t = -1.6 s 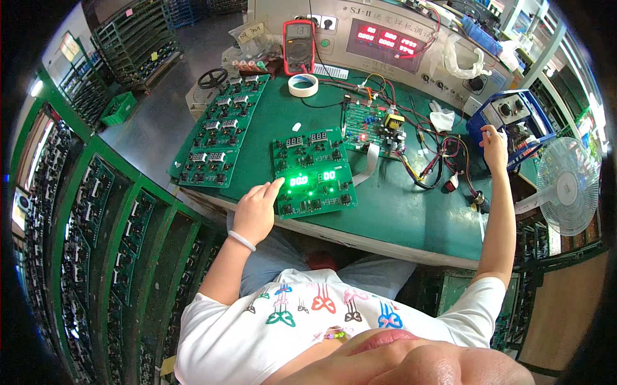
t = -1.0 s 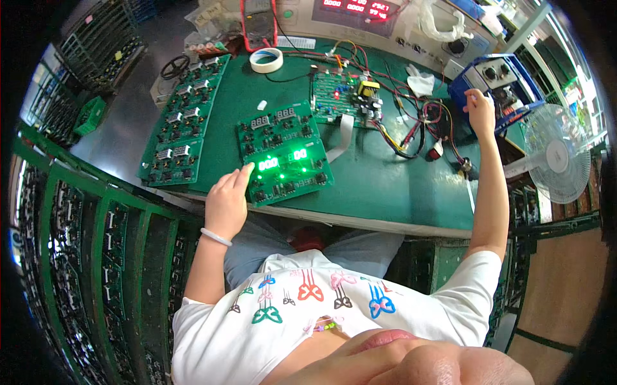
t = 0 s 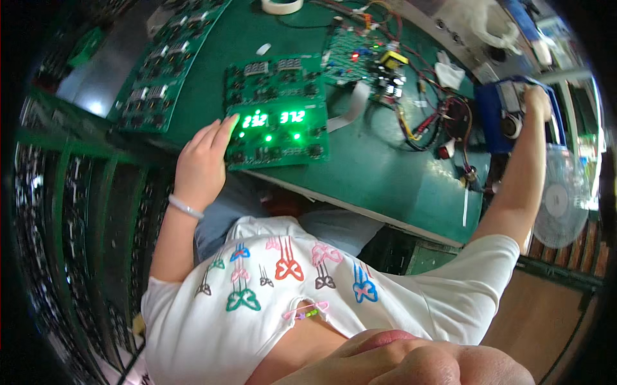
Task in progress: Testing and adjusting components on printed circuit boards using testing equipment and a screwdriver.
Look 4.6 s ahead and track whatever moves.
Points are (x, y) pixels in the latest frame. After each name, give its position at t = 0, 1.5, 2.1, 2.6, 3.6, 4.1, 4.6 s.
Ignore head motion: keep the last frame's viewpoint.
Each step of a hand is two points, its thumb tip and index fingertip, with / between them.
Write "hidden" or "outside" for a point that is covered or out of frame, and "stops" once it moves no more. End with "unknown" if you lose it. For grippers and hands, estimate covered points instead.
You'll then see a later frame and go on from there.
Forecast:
right hand: (526, 85)/(535, 93) (522, 86)/(529, 87) (544, 93)/(549, 102) (538, 87)/(538, 84) (522, 67)/(530, 75) (319, 129)/(331, 130) (315, 135)/(322, 130)

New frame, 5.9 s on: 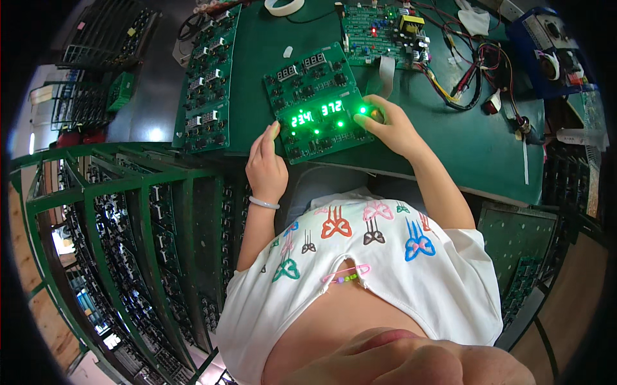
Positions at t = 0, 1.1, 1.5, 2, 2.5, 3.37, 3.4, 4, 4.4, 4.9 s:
green dual display circuit board: (314, 104) (322, 99) (335, 104) (340, 108) (318, 111) (360, 120) (360, 120) (364, 126) (329, 107) (330, 110)
small orange-handled screwdriver: (376, 114) (379, 122) (380, 126) (380, 137) (414, 135) (412, 95) (413, 95) (409, 95) hidden hidden
gray ribbon cable: (387, 77) (387, 77) (393, 89) (395, 90) (382, 78) (395, 68) (396, 69) (393, 70) (379, 66) (379, 66)
left hand: (271, 154)/(275, 123) (341, 150)/(337, 105) (354, 162)/(343, 117) (357, 163)/(348, 121) (334, 191)/(285, 122) (347, 218)/(329, 138) (348, 217)/(332, 139) (355, 211)/(347, 147) (340, 171)/(339, 127) (334, 146)/(320, 110)
right hand: (357, 119)/(362, 108) (462, 97)/(466, 94) (361, 122)/(364, 121) (360, 136)/(360, 123) (361, 127)/(357, 116) (384, 91)/(378, 51) (385, 92)/(378, 50) (385, 91)/(375, 55) (443, 84)/(452, 72) (489, 106)/(498, 91)

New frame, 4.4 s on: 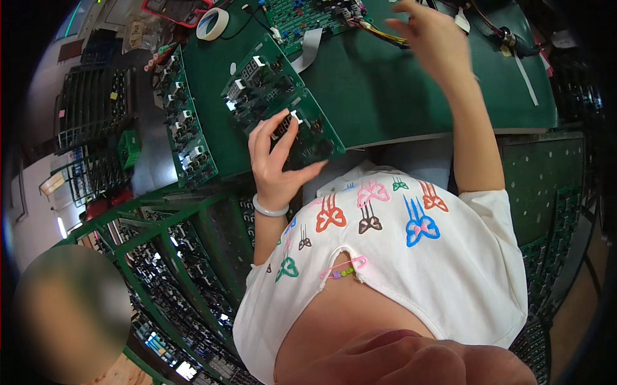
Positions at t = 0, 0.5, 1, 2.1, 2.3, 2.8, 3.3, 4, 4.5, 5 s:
green dual display circuit board: (281, 104) (287, 106) (288, 110) (293, 115) stops
left hand: (321, 160)/(296, 120) (305, 138)/(278, 109) (247, 117)/(247, 116) (259, 122)/(256, 127) stops
right hand: (397, 28)/(402, 11) (466, 32)/(469, 13) (301, 80)/(303, 70) (309, 84)/(305, 79) stops

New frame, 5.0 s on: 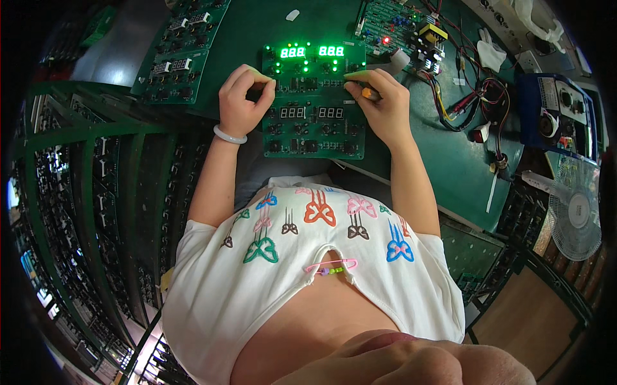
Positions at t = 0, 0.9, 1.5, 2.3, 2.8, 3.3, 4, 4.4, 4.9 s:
small orange-handled screwdriver: (368, 93) (368, 93) (368, 93) (367, 94) (369, 93) (368, 90) (367, 82) (427, 57) (416, 64)
right hand: (349, 87)/(352, 77) (350, 88)/(352, 78) (350, 88)/(352, 78) (349, 87)/(351, 77) (351, 87)/(351, 78) (345, 82)/(358, 82) (347, 75)/(370, 82) (430, 41)/(427, 46) (396, 49)/(405, 46)

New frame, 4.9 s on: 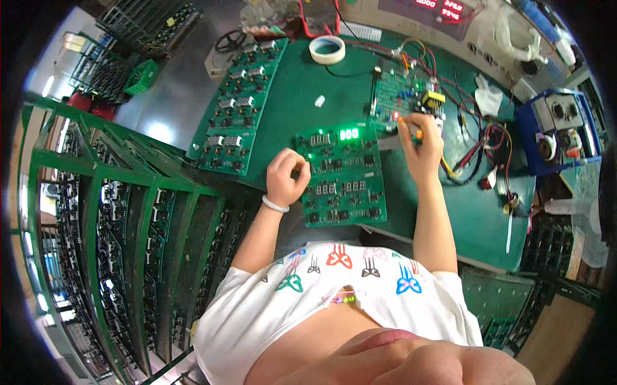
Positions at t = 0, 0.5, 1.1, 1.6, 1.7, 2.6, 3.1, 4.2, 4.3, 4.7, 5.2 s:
small orange-handled screwdriver: (418, 135) (407, 137) (403, 136) (404, 136) (416, 136) (379, 141) (372, 138) (516, 156) (537, 159) (536, 144) (538, 143)
right hand: (402, 125)/(408, 121) (389, 131)/(397, 126) (386, 129)/(395, 125) (387, 128)/(396, 125) (394, 127)/(401, 125) (368, 145)/(377, 136) (347, 150)/(377, 135) (505, 146)/(513, 138) (529, 145)/(540, 137) (532, 139)/(534, 125) (533, 136)/(535, 125)

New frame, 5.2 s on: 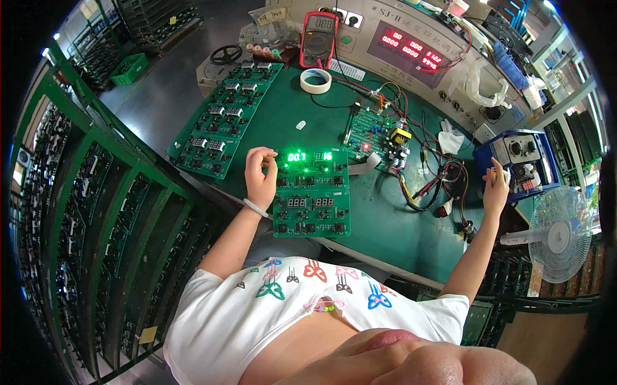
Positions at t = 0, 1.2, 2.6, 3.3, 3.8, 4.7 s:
right hand: (490, 170)/(492, 161) (490, 163)/(491, 162) (520, 143)/(524, 142) (535, 138)/(542, 140) (535, 140)/(532, 136) (523, 127)/(531, 135)

